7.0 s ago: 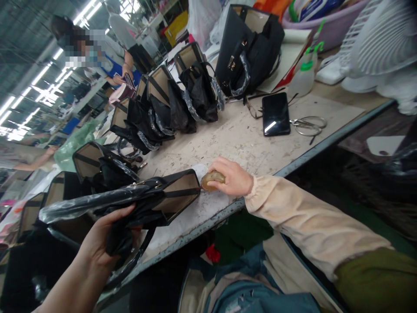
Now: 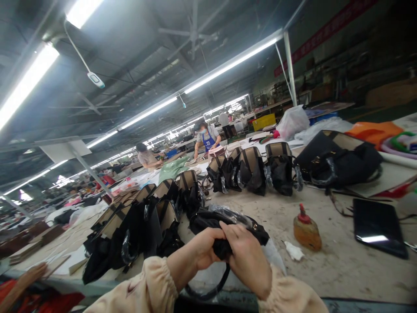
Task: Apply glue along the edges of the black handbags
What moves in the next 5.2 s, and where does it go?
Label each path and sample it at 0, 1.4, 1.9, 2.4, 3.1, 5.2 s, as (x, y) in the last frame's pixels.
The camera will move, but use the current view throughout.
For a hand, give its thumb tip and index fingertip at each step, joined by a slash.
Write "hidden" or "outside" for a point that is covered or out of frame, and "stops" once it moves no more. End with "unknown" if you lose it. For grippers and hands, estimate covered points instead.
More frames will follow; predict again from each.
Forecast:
black handbag with tan sides: (227, 233) (227, 244) (227, 241) (231, 237) (228, 244) (216, 241)
amber glue bottle with red nozzle: (307, 231) (307, 231) (307, 231) (307, 231) (307, 231) (287, 242)
left hand: (227, 235)/(231, 237) (224, 230)/(227, 225) (228, 238)/(229, 230) (238, 249)/(239, 228) (234, 248)/(234, 239) (211, 212)/(206, 205)
right hand: (235, 247)/(219, 223) (239, 234)/(231, 225) (248, 234)/(240, 230) (248, 233)/(235, 230) (245, 249)/(231, 239) (304, 259)/(298, 249)

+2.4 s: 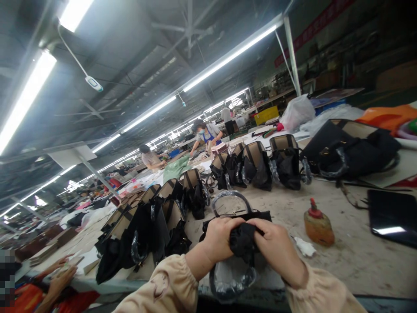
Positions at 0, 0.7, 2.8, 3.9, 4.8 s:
black handbag with tan sides: (238, 235) (235, 242) (223, 238) stops
amber glue bottle with red nozzle: (319, 226) (319, 226) (298, 238) (293, 238) (291, 237)
left hand: (246, 247)/(247, 225) (242, 246)/(242, 236) (217, 210)/(211, 203) stops
right hand: (255, 230)/(243, 228) (254, 246)/(238, 237) (317, 255)/(311, 246) (311, 253)/(303, 246) (306, 249)/(300, 242)

